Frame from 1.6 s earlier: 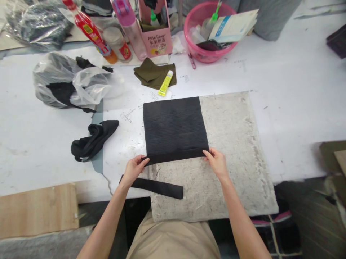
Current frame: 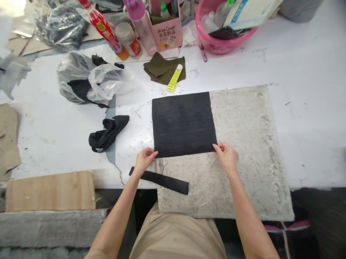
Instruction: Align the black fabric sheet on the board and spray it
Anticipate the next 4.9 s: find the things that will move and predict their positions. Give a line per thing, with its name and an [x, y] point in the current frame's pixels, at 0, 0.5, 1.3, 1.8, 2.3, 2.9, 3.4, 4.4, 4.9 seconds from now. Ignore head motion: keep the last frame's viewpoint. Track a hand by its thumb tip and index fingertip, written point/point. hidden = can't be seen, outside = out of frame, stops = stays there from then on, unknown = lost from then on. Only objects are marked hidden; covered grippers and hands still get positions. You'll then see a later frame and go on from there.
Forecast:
black fabric strip: [161, 180] [161, 180] [159, 181] [155, 182] [171, 168] [184, 152] stops
left hand: [158, 152]/[154, 155] [158, 151]/[153, 154] [151, 176]/[150, 176] [148, 178]/[146, 180] [151, 171]/[147, 173] [159, 154]/[156, 155] [159, 153]/[155, 155] stops
right hand: [214, 142]/[216, 150] [215, 142]/[217, 149] [176, 178]/[178, 176] [171, 184]/[174, 178] [195, 164]/[200, 167] [214, 147]/[216, 155] stops

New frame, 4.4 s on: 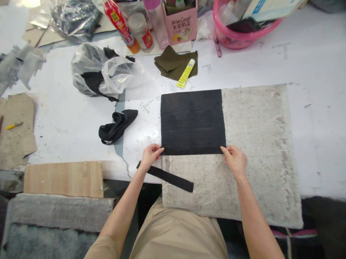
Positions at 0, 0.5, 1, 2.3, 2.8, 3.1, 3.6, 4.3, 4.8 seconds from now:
black fabric strip: [165, 176] [165, 176] [166, 177] [190, 154] stops
left hand: [165, 148]/[160, 151] [165, 148]/[160, 150] [157, 165]/[156, 161] [163, 155]/[161, 157] [164, 152]/[159, 156] [165, 152]/[160, 156] [165, 152]/[159, 156] [165, 151]/[161, 156] [162, 151]/[160, 151]
right hand: [222, 145]/[224, 154] [223, 145]/[224, 153] [222, 147]/[228, 147] [219, 152]/[220, 157] [222, 147]/[223, 155] [221, 146]/[223, 155] [222, 147]/[223, 154] [223, 148]/[224, 154] [228, 150]/[230, 147]

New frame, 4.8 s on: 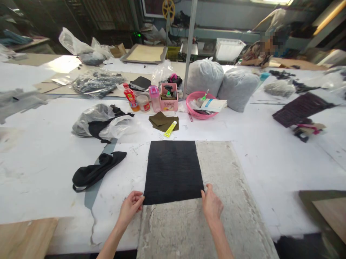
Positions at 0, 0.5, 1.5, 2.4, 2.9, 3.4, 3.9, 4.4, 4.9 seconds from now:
bunch of black fabric strips: hidden hidden [100, 170] [104, 175] [105, 175] [103, 173] [87, 239] outside outside
left hand: [144, 196]/[141, 196] [161, 191]/[162, 179] [106, 176]/[107, 166] [110, 181]/[115, 172] [106, 180]/[109, 174] [104, 177]/[110, 174] [93, 227]/[111, 215] outside outside
right hand: [205, 191]/[206, 188] [182, 184]/[185, 173] [179, 203]/[182, 191] [177, 201]/[181, 190] [178, 202]/[181, 192] [180, 204]/[182, 195] [117, 235]/[113, 226] [144, 248]/[140, 239] outside/[163, 247]

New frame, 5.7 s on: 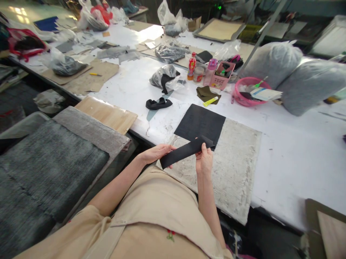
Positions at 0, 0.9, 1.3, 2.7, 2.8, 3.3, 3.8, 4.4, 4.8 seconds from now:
left hand: [172, 147]/[180, 151] [189, 160]/[189, 161] [190, 157]/[189, 158] [172, 144]/[170, 145] [172, 144]/[170, 145] [173, 140]/[173, 142] [172, 139]/[170, 138] [172, 135]/[170, 137] [170, 136]/[167, 137]
right hand: [203, 143]/[202, 139] [188, 150]/[190, 145] [198, 146]/[195, 151] [188, 152]/[187, 156] [188, 154]/[186, 159] [191, 154]/[193, 154] [196, 148]/[197, 151] [208, 146]/[209, 152] [206, 149]/[207, 154]

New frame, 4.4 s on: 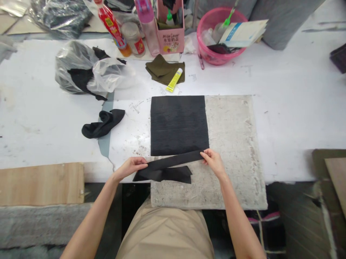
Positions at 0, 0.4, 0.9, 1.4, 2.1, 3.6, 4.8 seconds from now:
black fabric strip: [175, 160] [173, 161] [181, 150] [179, 150] [179, 149] [180, 149] hidden
black fabric strip: hidden hidden [179, 163] [179, 163] [179, 163] [183, 161] [182, 151]
left hand: [148, 165]/[147, 167] [146, 167]/[143, 170] [155, 152]/[154, 148] [157, 152]/[153, 152] [155, 149]/[151, 151] [160, 167]/[156, 168] [154, 149]/[152, 153]
right hand: [200, 153]/[202, 156] [199, 156]/[202, 160] [204, 149]/[204, 146] [200, 147]/[201, 145] [200, 147]/[202, 145] [164, 172]/[163, 161] [206, 146]/[212, 155]

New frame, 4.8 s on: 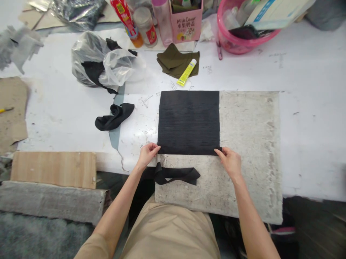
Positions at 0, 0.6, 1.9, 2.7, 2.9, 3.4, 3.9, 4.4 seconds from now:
black fabric strip: hidden hidden hidden hidden hidden [175, 172] [184, 162] [187, 153]
left hand: [161, 147]/[158, 150] [161, 146]/[158, 149] [160, 146]/[157, 149] [159, 147]/[158, 149] [159, 147]/[158, 148] [172, 176]/[173, 167] [162, 163]/[158, 165] [161, 151]/[156, 155]
right hand: [216, 148]/[222, 158] [216, 148]/[219, 155] [214, 147]/[220, 155] [216, 149]/[219, 154] [217, 151]/[219, 153] [183, 181]/[182, 179] [207, 162]/[210, 165] [216, 152]/[220, 161]

